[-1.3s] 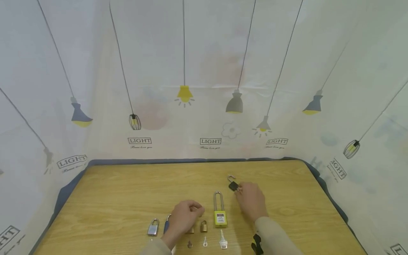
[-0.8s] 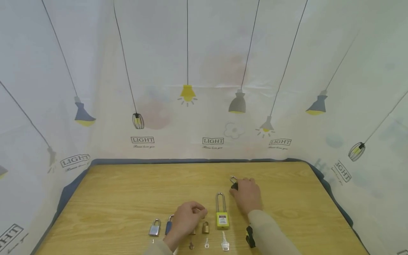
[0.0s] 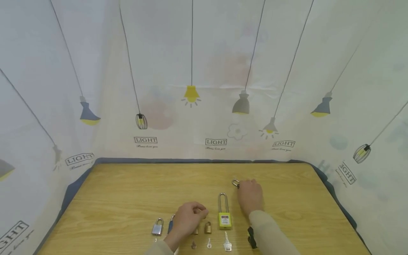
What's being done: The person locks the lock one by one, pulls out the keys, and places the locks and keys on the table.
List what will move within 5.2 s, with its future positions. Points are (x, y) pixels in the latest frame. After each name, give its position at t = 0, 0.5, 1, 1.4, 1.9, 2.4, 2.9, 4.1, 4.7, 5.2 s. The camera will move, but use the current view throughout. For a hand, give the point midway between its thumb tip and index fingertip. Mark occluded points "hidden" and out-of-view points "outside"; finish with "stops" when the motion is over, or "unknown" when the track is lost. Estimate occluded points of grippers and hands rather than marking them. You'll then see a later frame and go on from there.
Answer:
black padlock: (237, 184) (239, 186) (235, 192) (236, 194) (234, 195) (232, 196) (232, 198) (230, 207) stops
left hand: (208, 207) (209, 203) (220, 186) (228, 182) (228, 182) (228, 183) (231, 184) (231, 195) stops
right hand: (240, 186) (237, 185) (235, 191) (234, 193) (232, 194) (230, 195) (231, 196) (229, 204) stops

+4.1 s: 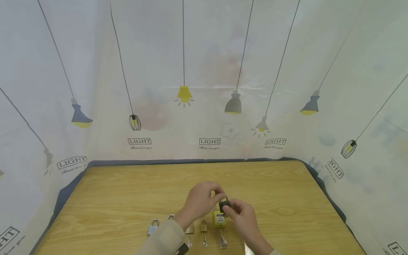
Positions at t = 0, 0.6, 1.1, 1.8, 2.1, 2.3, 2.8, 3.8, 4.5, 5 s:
black padlock: (224, 205) (225, 208) (224, 207) (227, 204) (231, 201) (231, 200) (232, 200) (236, 198) (237, 198) (237, 213)
small key of the black padlock: (226, 215) (226, 218) (226, 217) (228, 215) (230, 211) (231, 210) (232, 211) (236, 212) (235, 223) (235, 232)
left hand: (225, 193) (225, 197) (224, 195) (223, 193) (226, 204) (230, 207) (232, 207) (235, 211) (235, 221) (235, 228)
right hand: (223, 202) (223, 203) (222, 203) (226, 200) (229, 197) (230, 197) (231, 196) (236, 192) (235, 194) (237, 208)

